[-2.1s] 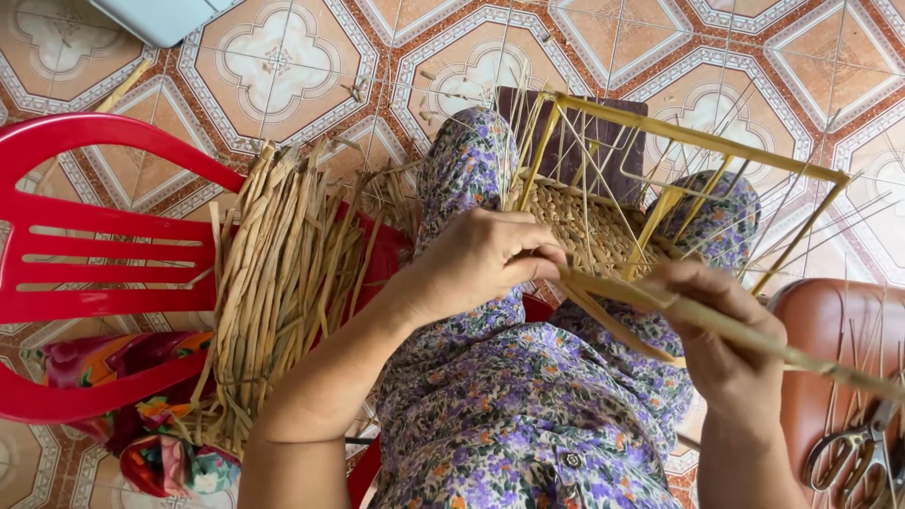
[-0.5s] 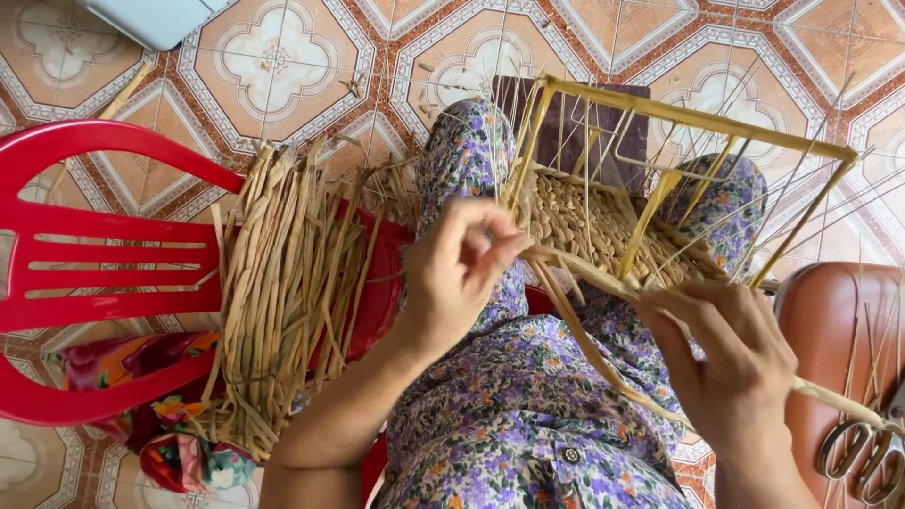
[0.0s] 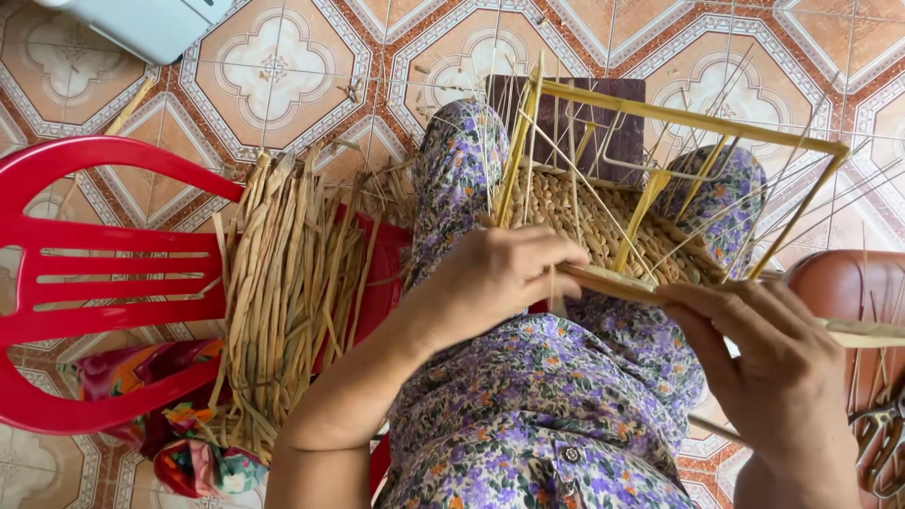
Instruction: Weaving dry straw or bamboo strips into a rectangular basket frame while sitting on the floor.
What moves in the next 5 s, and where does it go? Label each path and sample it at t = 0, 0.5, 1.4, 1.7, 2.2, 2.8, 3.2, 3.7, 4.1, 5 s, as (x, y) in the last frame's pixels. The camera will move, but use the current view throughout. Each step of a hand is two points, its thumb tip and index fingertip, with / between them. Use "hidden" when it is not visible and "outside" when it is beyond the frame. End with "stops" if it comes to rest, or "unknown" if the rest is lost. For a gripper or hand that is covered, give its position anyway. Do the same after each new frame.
long dried straw strand: (735, 311) (725, 391) (718, 374) (702, 377) (746, 369) (703, 358) (658, 330) (680, 335) (686, 339) (648, 335)
shorter dried straw strand: (700, 421) (738, 355) (734, 307) (677, 297) (736, 330) (577, 156) (587, 114) (605, 132) (638, 188) (682, 285)
left hand: (582, 273)/(575, 261) (565, 271)/(570, 268) (588, 259)/(588, 257) (561, 273)/(548, 259) (603, 284)/(606, 249) (611, 316)/(594, 300) (613, 252)/(600, 238) (617, 243)/(616, 238) (609, 295)/(617, 243) (588, 271)/(609, 250)
right hand: (667, 310)/(669, 289) (585, 280)/(589, 247) (670, 304)/(688, 282) (665, 303)/(696, 304) (651, 351)/(669, 328) (613, 275)/(629, 253) (643, 265)/(650, 239) (639, 238)/(632, 222) (701, 249)/(693, 211) (715, 336)/(719, 320)

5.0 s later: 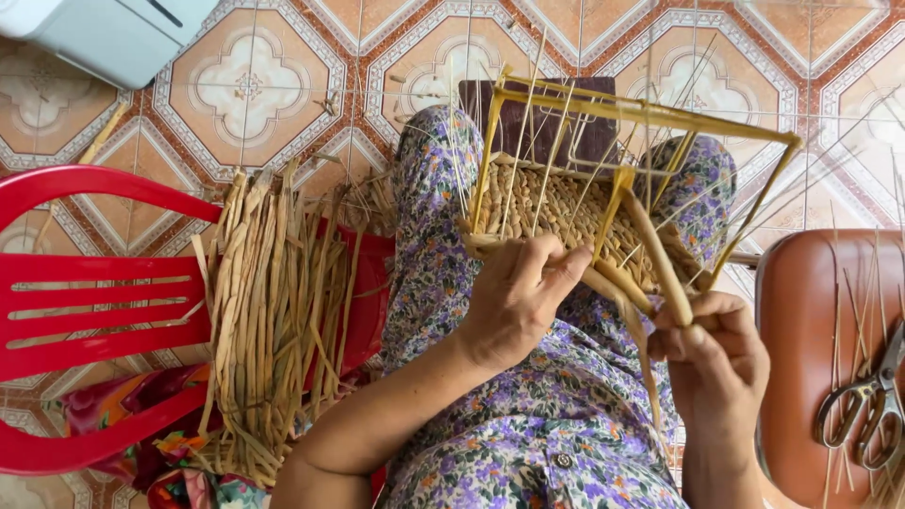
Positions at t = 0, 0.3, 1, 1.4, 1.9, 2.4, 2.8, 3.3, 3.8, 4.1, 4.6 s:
long dried straw strand: (633, 328) (639, 338) (704, 292) (664, 333) (668, 340) (728, 310) (710, 305) (751, 325) (772, 331) (761, 336) (709, 380)
shorter dried straw strand: (665, 276) (741, 325) (679, 332) (632, 342) (630, 356) (641, 363) (654, 376) (671, 383) (752, 370) (719, 375) (747, 314)
left hand: (571, 268)/(589, 246) (568, 274)/(583, 238) (604, 268)/(602, 264) (606, 272)/(606, 263) (598, 281)/(607, 274) (617, 270)/(606, 263) (629, 295)/(628, 277) (622, 284)/(629, 271) (635, 301)/(634, 291) (635, 284)/(628, 273) (647, 282)/(643, 281)
right hand: (701, 324)/(704, 308) (750, 342)/(748, 341) (739, 320)/(715, 302) (634, 342)/(630, 289) (606, 291)/(622, 260) (683, 354)/(653, 345) (715, 315)/(722, 266) (685, 321)/(695, 303) (686, 327)/(693, 287) (650, 300)/(655, 285) (707, 308)/(734, 299)

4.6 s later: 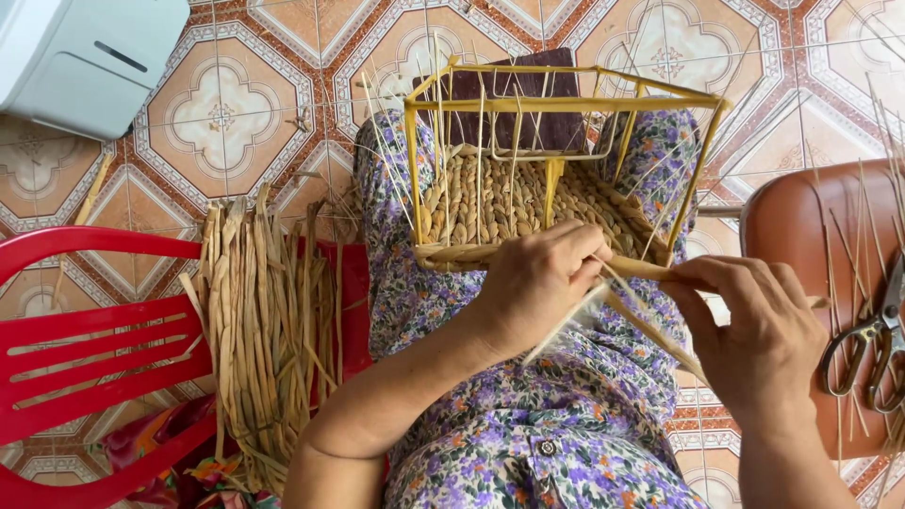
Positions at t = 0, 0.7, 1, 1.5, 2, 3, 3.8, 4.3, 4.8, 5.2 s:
long dried straw strand: (679, 353) (670, 348) (771, 279) (770, 170) (776, 318) (729, 229) (731, 194) (726, 311) (795, 319) (756, 207)
shorter dried straw strand: (707, 280) (708, 273) (696, 298) (664, 321) (705, 323) (741, 309) (685, 296) (664, 282) (634, 267) (639, 268)
left hand: (605, 261)/(600, 261) (619, 254)/(616, 245) (630, 274)/(618, 257) (614, 248)/(607, 246) (644, 266)/(646, 263) (654, 301)/(640, 281) (646, 241)/(637, 230) (671, 288)/(680, 240) (668, 273)/(667, 249) (657, 259)/(652, 226)
right hand: (667, 279)/(691, 266) (645, 333)/(655, 313) (688, 289)/(692, 271) (692, 259)/(679, 259) (691, 279)/(710, 264) (725, 232)/(740, 221) (678, 220)/(677, 199) (689, 287)/(709, 271) (681, 261)/(683, 247) (659, 242)/(673, 231)

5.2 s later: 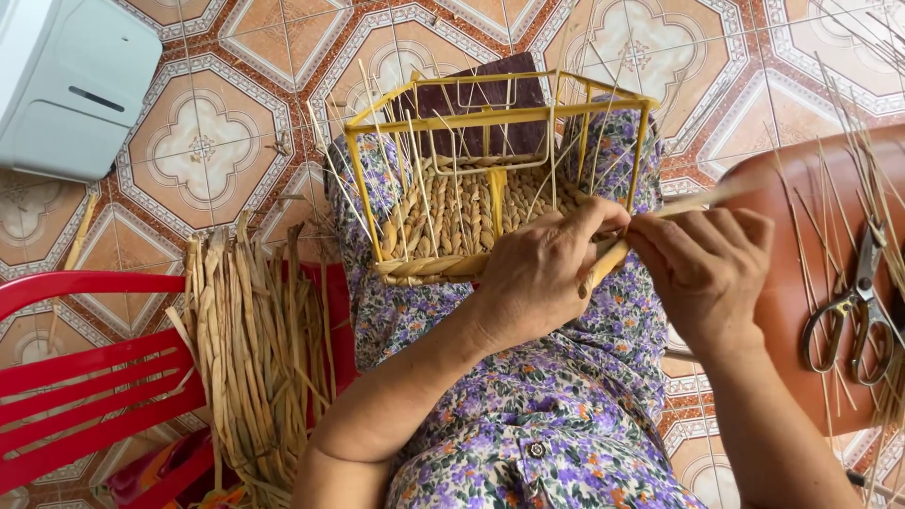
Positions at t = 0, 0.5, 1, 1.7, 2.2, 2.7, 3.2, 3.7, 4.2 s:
yellow-framed woven basket: (498, 177) (500, 181) (502, 178) (498, 180) (495, 185) (507, 192) (506, 190) (515, 183) (501, 198)
long dried straw strand: (714, 194) (630, 128) (528, 348) (572, 389) (581, 392) (606, 371) (567, 362) (591, 353) (579, 371)
shorter dried straw strand: (605, 264) (645, 284) (654, 282) (607, 239) (575, 257) hidden hidden hidden hidden
dried straw strand: hidden hidden hidden hidden hidden hidden hidden (235, 315) (140, 256)
left hand: (622, 254)/(613, 222) (615, 207)/(597, 192) (572, 317)/(574, 322) (606, 252)/(601, 236) (569, 282)/(557, 254) (448, 315)/(442, 278) (255, 302)/(245, 302) (257, 302)/(248, 300) (169, 291)/(158, 273)
right hand: (625, 236)/(637, 224) (635, 262)/(648, 208) (643, 277)/(633, 232) (624, 243)/(619, 240) (600, 251)/(590, 246) (635, 266)/(658, 236) (624, 295)/(616, 287) (636, 278)/(625, 276) (647, 282)/(637, 276)

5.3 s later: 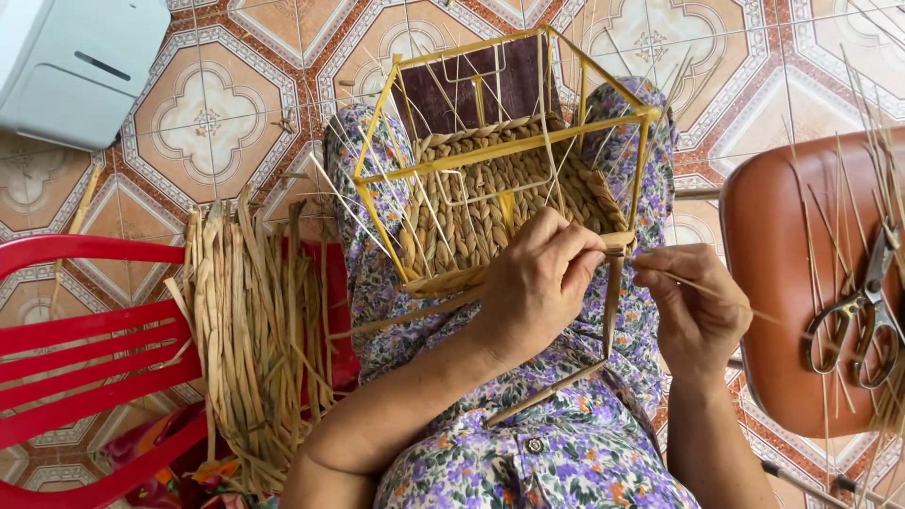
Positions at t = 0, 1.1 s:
long dried straw strand: (601, 363) (554, 276)
dried straw strand: (452, 304) (595, 248)
left hand: (605, 257)/(595, 250) (534, 293)/(541, 271)
right hand: (645, 268)/(649, 261) (647, 231)/(633, 223)

